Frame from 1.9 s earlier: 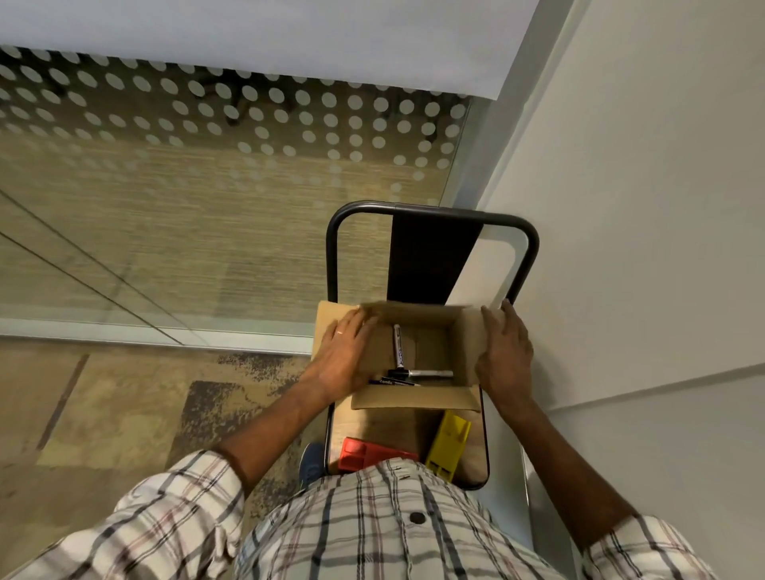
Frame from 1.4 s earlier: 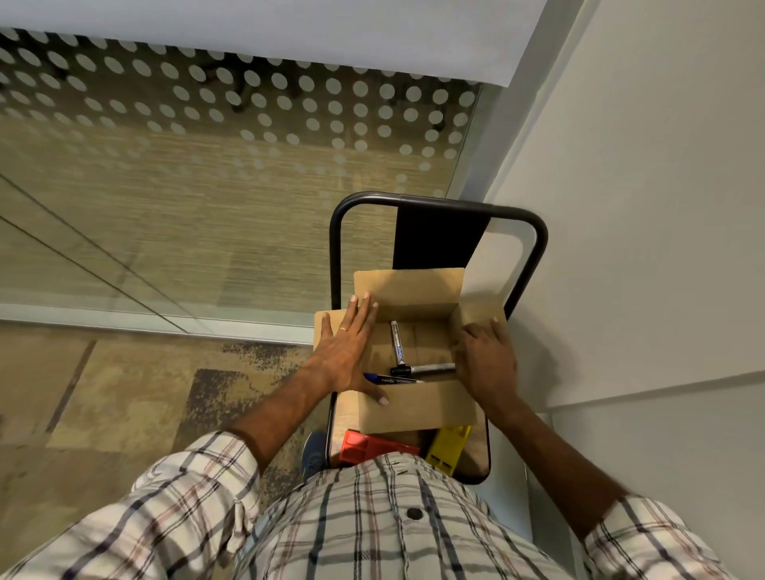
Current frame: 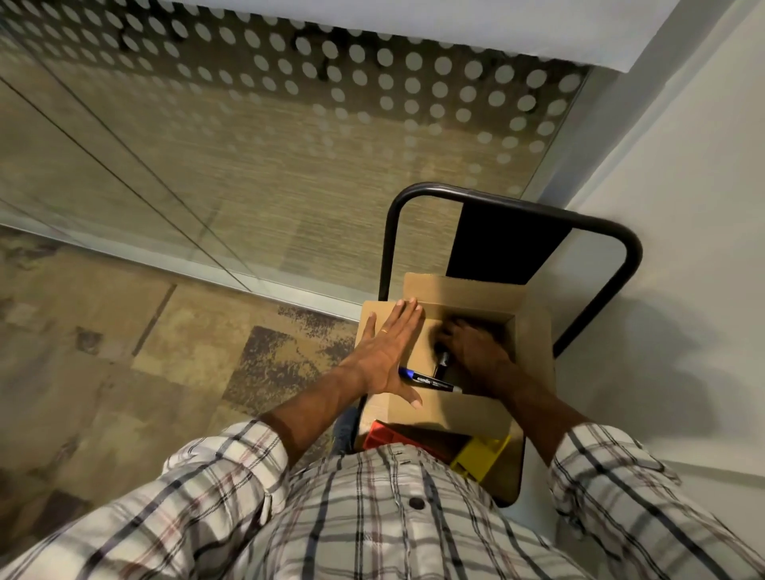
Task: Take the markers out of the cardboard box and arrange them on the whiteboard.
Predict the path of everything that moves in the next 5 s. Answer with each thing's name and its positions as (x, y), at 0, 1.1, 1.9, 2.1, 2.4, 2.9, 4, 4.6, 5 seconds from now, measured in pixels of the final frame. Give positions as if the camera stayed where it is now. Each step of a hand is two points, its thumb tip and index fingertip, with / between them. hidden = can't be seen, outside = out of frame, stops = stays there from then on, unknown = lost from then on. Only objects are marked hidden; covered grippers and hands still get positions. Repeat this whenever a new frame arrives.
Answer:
bunch of blue and black markers: (438, 372) (437, 366) (480, 370) (479, 374) (499, 372) (537, 350) (531, 381) (558, 419) (536, 387)
left hand: (421, 404)/(417, 306) (422, 405)/(416, 305) (420, 407)/(421, 308) (419, 408)/(422, 309) (428, 391)/(420, 307) (420, 367)/(427, 331) (435, 334)/(426, 322) (415, 450)/(435, 353) (422, 372)/(443, 333)
right hand: (452, 356)/(436, 334) (437, 379)/(440, 358) (464, 360)/(460, 355) (464, 360)/(459, 353) (485, 345)/(478, 338) (522, 320)/(524, 299) (520, 352)/(521, 350) (548, 402)/(546, 400) (525, 366)/(527, 354)

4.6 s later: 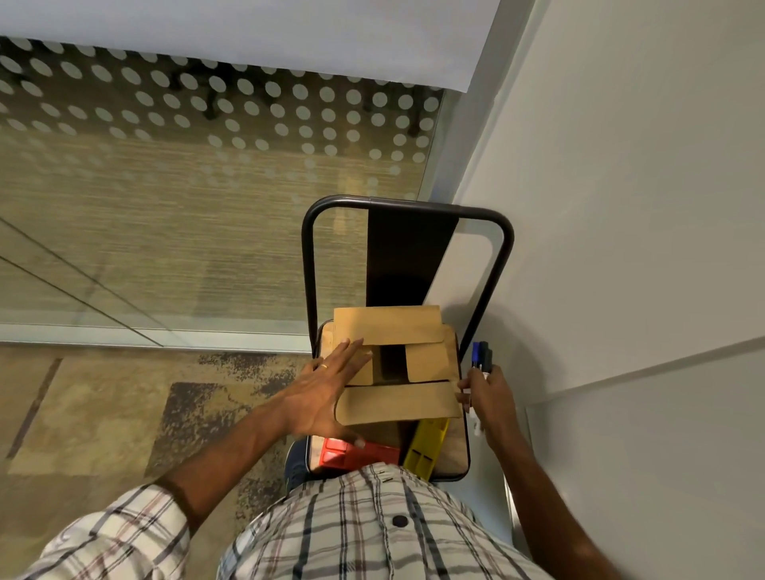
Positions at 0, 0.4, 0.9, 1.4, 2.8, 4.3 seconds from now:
cardboard box: (392, 362) (388, 349) (382, 347) (384, 338) stops
bunch of blue and black markers: (480, 373) (456, 348) (445, 362) (430, 399) outside outside
left hand: (369, 444)/(371, 350) (362, 372)/(374, 331) (384, 389)/(379, 347) (431, 359)/(428, 337) outside outside
right hand: (474, 370)/(472, 369) (449, 342)/(449, 333) (436, 350)/(433, 344) (426, 389)/(416, 378) outside outside

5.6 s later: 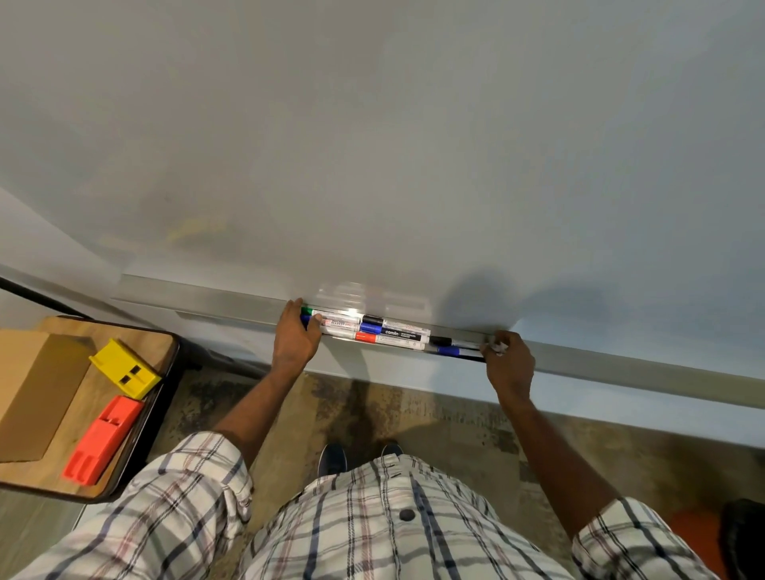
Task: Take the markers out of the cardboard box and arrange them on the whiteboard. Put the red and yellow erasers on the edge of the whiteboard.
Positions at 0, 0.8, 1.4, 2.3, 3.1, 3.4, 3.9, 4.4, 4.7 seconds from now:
bunch of blue and black markers: (464, 349) (471, 349) (480, 351) stops
row of assorted-color markers: (365, 328) (377, 329) (386, 332) (379, 328) stops
left hand: (317, 317)/(302, 303) (327, 321)/(318, 311) (343, 330)/(337, 313) (329, 369)/(312, 341) (120, 483)/(90, 470) (78, 496)/(53, 483) (57, 473)/(64, 474) (52, 482)/(57, 479) (64, 459)/(66, 451)
right hand: (485, 347)/(497, 338) (474, 352)/(495, 345) (454, 353)/(465, 338) (380, 375)/(379, 343) (181, 446)/(167, 409) (126, 458)/(120, 415) (122, 431)/(134, 415) (119, 431)/(112, 435) (135, 426)/(127, 423)

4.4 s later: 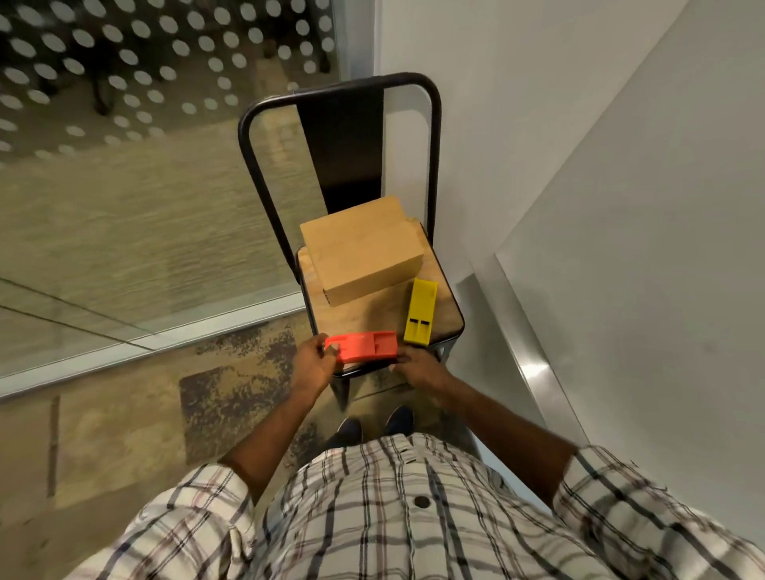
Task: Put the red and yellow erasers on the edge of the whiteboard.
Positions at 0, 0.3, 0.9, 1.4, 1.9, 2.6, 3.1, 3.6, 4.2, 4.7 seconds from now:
red eraser: (361, 347) (378, 350) (479, 390) (567, 429) stops
yellow eraser: (421, 312) (421, 312) (421, 312) (421, 312) (421, 312) (421, 312) (421, 312) (422, 317) (427, 328) (463, 381)
left hand: (333, 344)/(333, 342) (351, 343)/(355, 337) (447, 369)/(457, 349) (533, 402)/(551, 389) (554, 416)/(566, 392) (531, 406)/(546, 375) (426, 322)/(437, 301) (418, 303)/(432, 278) (417, 312)/(423, 286) (447, 367)/(457, 341)
right hand: (390, 368)/(381, 360) (401, 380)/(396, 366) (505, 439)/(505, 438) (574, 480)/(578, 476) (556, 478)/(582, 471) (535, 455)/(576, 442) (448, 375)/(483, 357) (402, 359)/(430, 351) (418, 356)/(420, 353) (451, 414)/(470, 412)

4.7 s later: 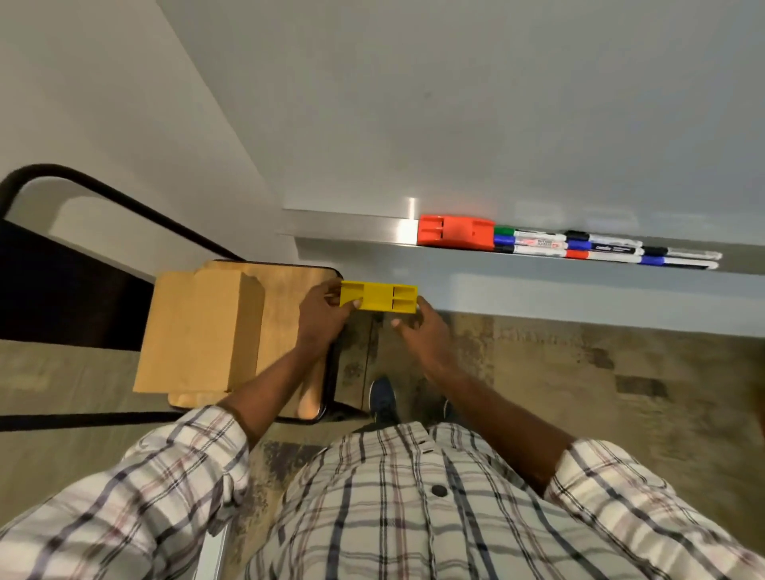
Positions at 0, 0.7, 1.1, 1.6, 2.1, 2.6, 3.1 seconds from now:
yellow eraser: (379, 297) (629, 346) (745, 322) outside outside outside outside
left hand: (361, 305)/(343, 284) (600, 353)/(578, 320) (720, 319)/(692, 288) outside/(743, 245) outside/(747, 240) outside outside
right hand: (400, 321)/(406, 304) (687, 368)/(690, 351) outside outside outside outside outside

